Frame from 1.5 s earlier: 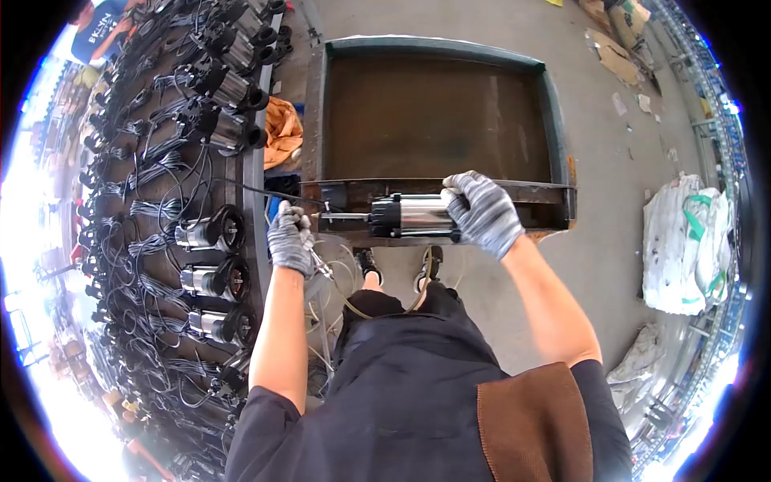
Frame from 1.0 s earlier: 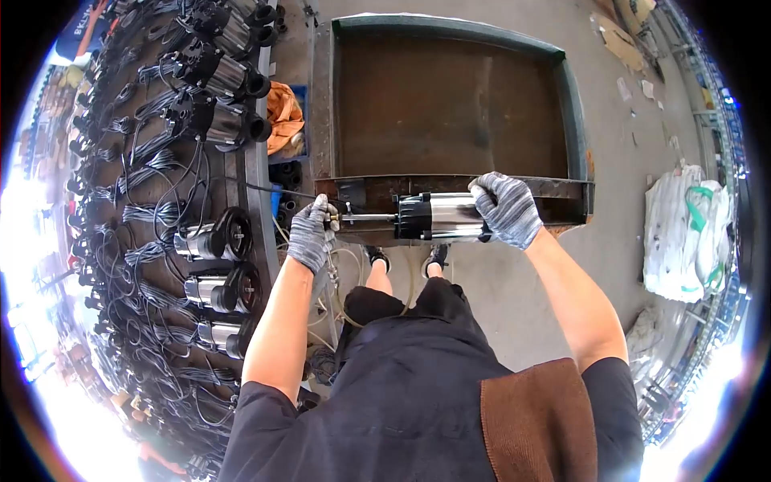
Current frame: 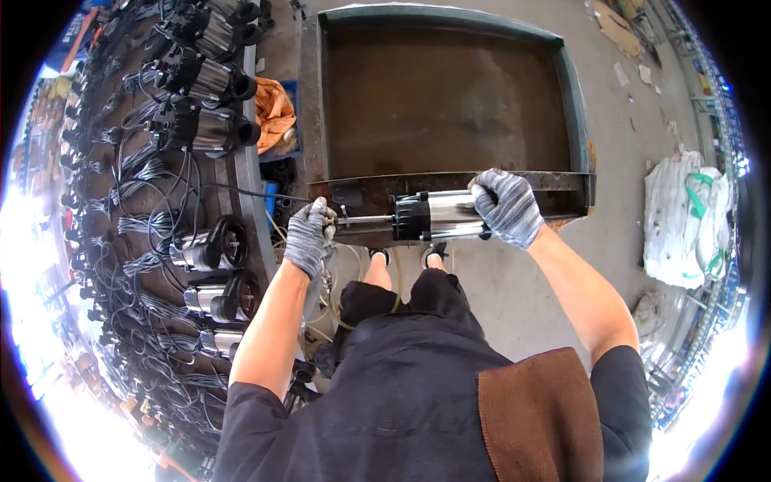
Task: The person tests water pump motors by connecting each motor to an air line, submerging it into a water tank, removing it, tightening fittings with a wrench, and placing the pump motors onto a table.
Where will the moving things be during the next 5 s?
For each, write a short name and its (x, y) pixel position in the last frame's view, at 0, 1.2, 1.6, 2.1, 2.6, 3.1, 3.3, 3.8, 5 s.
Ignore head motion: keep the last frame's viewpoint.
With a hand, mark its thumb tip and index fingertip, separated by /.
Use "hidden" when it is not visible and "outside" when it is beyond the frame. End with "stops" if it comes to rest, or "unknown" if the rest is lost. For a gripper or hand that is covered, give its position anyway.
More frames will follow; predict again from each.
steel and black pump motor: (443, 214) (445, 213) (445, 213) (445, 213) (447, 216) (509, 127) (474, 120) (458, 107) (454, 110)
air hose with metal T-shaped nozzle: (326, 259) (527, 244) (620, 219) (588, 193) (592, 200) stops
long T-handle fitting with brass tip: (363, 219) (375, 227) (375, 227) (375, 227) (360, 223) (412, 121) (387, 108) (363, 69) (394, 109)
T-handle fitting with brass tip: hidden (531, 221) (531, 221) (531, 221) hidden hidden hidden (533, 151) hidden
left hand: (325, 201)/(330, 216) (563, 213)/(567, 213) (521, 251)/(523, 242) (322, 264)/(321, 258) (290, 212)/(285, 207) (327, 177)/(319, 176) (333, 145)/(326, 147) (184, 83)/(156, 112) (367, 145)/(353, 157)
right hand: (478, 189)/(478, 189) (538, 288)/(540, 267) (622, 250)/(623, 252) (597, 213)/(601, 212) (487, 205)/(488, 198) (552, 113)/(556, 117) (512, 107)/(518, 109) (515, 102)/(513, 106) (479, 105)/(483, 94)

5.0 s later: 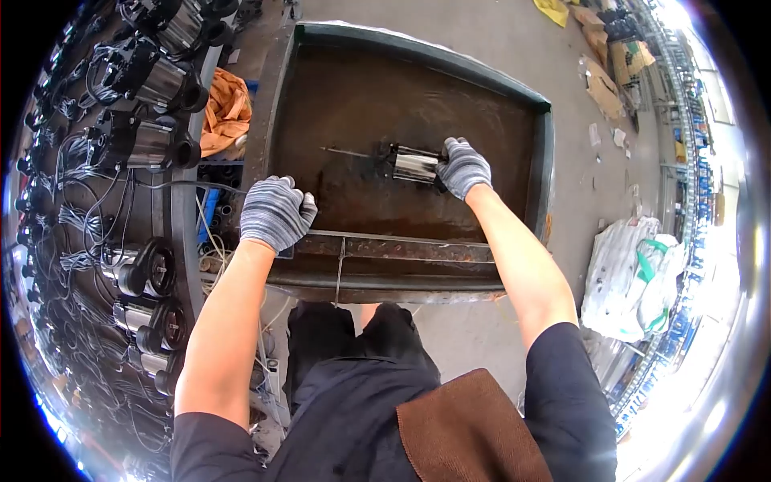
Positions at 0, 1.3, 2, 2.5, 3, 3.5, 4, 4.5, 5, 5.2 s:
steel and black pump motor: (413, 164) (405, 168) (405, 168) (405, 168) (405, 168) (405, 168) (420, 171) (419, 174) (413, 179) (410, 180)
T-handle fitting with brass tip: hidden (454, 181) (454, 181) (454, 181) (454, 181) (454, 181) (461, 186) (459, 195) (457, 201) (455, 203)
left hand: (308, 197)/(290, 206) (307, 190)/(289, 201) (307, 190)/(288, 201) (307, 189)/(288, 200) (306, 189)/(288, 200) (309, 187)/(295, 188) (426, 173)/(418, 167) (428, 170)/(423, 166) (421, 174)/(417, 173) (418, 176)/(414, 176)
right hand: (441, 165)/(448, 152) (524, 206)/(522, 212) (522, 205)/(521, 212) (522, 205)/(521, 211) (523, 205)/(521, 211) (524, 206)/(522, 210) (528, 207)/(522, 214) stops

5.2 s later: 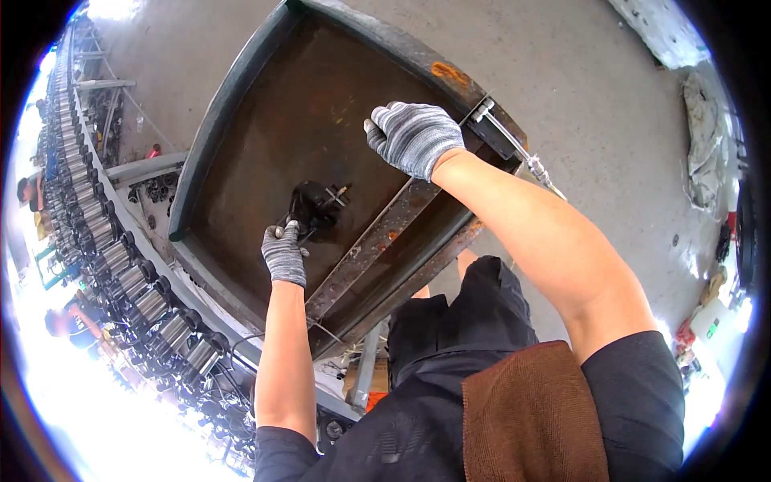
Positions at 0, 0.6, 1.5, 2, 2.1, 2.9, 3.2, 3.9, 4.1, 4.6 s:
steel and black pump motor: (312, 207) (313, 211) (302, 220) (293, 224) (292, 226) (272, 335) (327, 331) (338, 332) stops
long T-handle fitting with brass tip: hidden hidden hidden hidden hidden (239, 395) (287, 383) (317, 335) (315, 340) (310, 352)
T-handle fitting with brass tip: (336, 196) (337, 201) (343, 214) (339, 221) (337, 226) (324, 295) (383, 282) (407, 266) (406, 266) (396, 289)
left hand: (293, 220)/(284, 231) (295, 225)/(286, 237) (303, 230)/(299, 229) (308, 233)/(306, 236) (305, 236)/(303, 240) (285, 345)/(283, 356) (347, 339)/(342, 348) (305, 350)/(307, 345) (295, 344)/(304, 346) (302, 365)/(302, 355)
right hand: (371, 124)/(389, 128) (372, 123)/(389, 127) (373, 126)/(388, 126) (369, 123)/(387, 125) (368, 123)/(387, 125) (320, 299)/(325, 287) (379, 283)/(384, 282) (393, 260)/(396, 259) (415, 281)/(416, 261) (389, 283)/(405, 294)

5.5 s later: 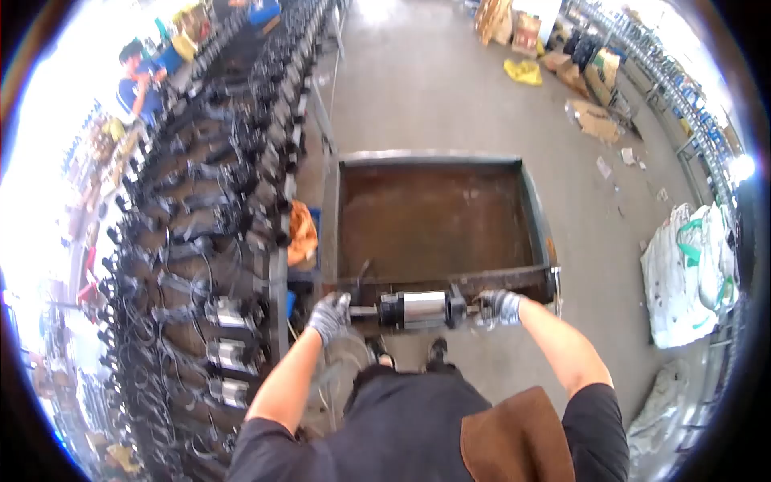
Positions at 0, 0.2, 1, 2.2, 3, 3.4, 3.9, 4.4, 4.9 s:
steel and black pump motor: (422, 308) (422, 308) (422, 308) (448, 307) (473, 298) (457, 303) (433, 308) (465, 301) (418, 298)
long T-handle fitting with brass tip: (361, 311) (359, 311) (346, 308) hidden (323, 293) stops
T-handle fitting with brass tip: (476, 310) (477, 310) (480, 314) (550, 285) (552, 285) (552, 285) (552, 285) hidden hidden
left hand: (351, 297)/(349, 300) (346, 320)/(347, 305) (331, 298)/(334, 306) (367, 285)/(373, 297) (427, 281)/(450, 281) (360, 288)/(384, 284) (324, 297)/(346, 294) (391, 282)/(410, 278) (212, 263)/(218, 260)
right hand: (475, 316)/(473, 310) (480, 309)/(484, 307) (485, 304)/(480, 299) (549, 304)/(554, 301) (500, 296)/(503, 296) (491, 296)/(493, 289) (475, 302)/(479, 297) (486, 299)/(481, 292) (465, 304)/(450, 284)

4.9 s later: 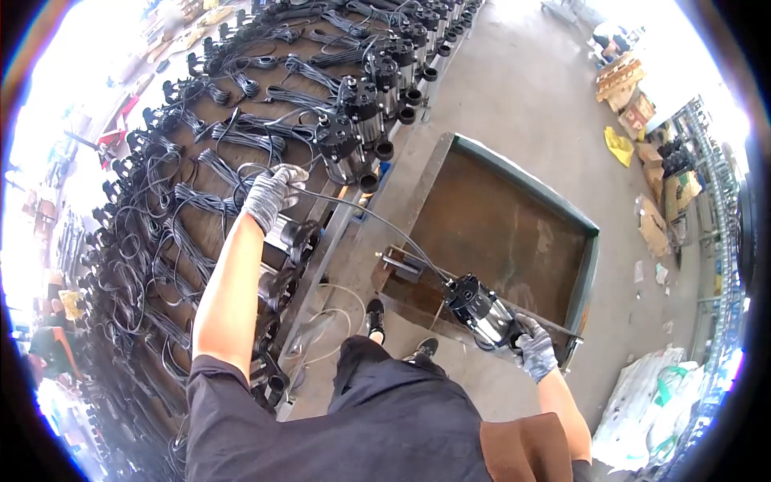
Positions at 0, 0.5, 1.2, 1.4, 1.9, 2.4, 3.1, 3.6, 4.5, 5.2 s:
steel and black pump motor: (484, 313) (346, 206) (300, 190) stops
metal water tank cart: (492, 241) (492, 241) (492, 241) (492, 241) (486, 253) (490, 251) (499, 237) (503, 214) (502, 156) (507, 143)
left hand: (293, 172)/(301, 172) (235, 141)/(242, 133) (244, 186)/(245, 207) (314, 219)/(305, 228) (452, 245)/(435, 250) (448, 231)/(433, 237) (458, 203)/(439, 207) (462, 168)/(442, 173) (469, 115)/(452, 125) (475, 107)/(460, 117)
right hand: (518, 338)/(514, 314) (374, 201)/(381, 212) (305, 163)/(317, 182) (389, 205)/(393, 212) (557, 298)/(554, 301) (559, 286)/(558, 290) (567, 265)/(565, 276) (566, 231)/(566, 245) (565, 169)/(566, 180) (565, 163)/(567, 174)

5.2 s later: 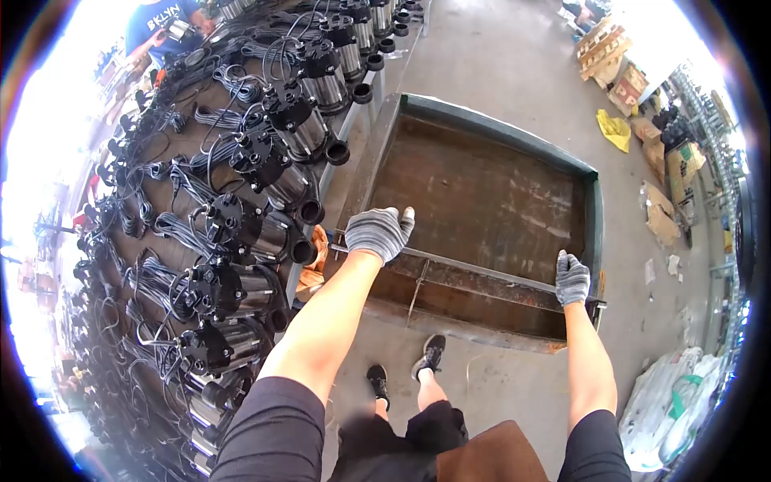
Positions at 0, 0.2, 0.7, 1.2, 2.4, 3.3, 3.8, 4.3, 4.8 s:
steel and black pump motor: (223, 343) (223, 343) (223, 343) (223, 343) (223, 343) (343, 375) (469, 308) (456, 310) (429, 296)
left hand: (408, 210)/(388, 227) (411, 216)/(390, 232) (397, 237)/(390, 237) outside (103, 443)/(124, 427) (194, 457)/(248, 471) (382, 283)/(398, 296) (378, 303)/(380, 299) (438, 321)/(409, 294)
right hand: (562, 253)/(564, 265) (563, 256)/(566, 269) (564, 258)/(565, 270) outside unknown

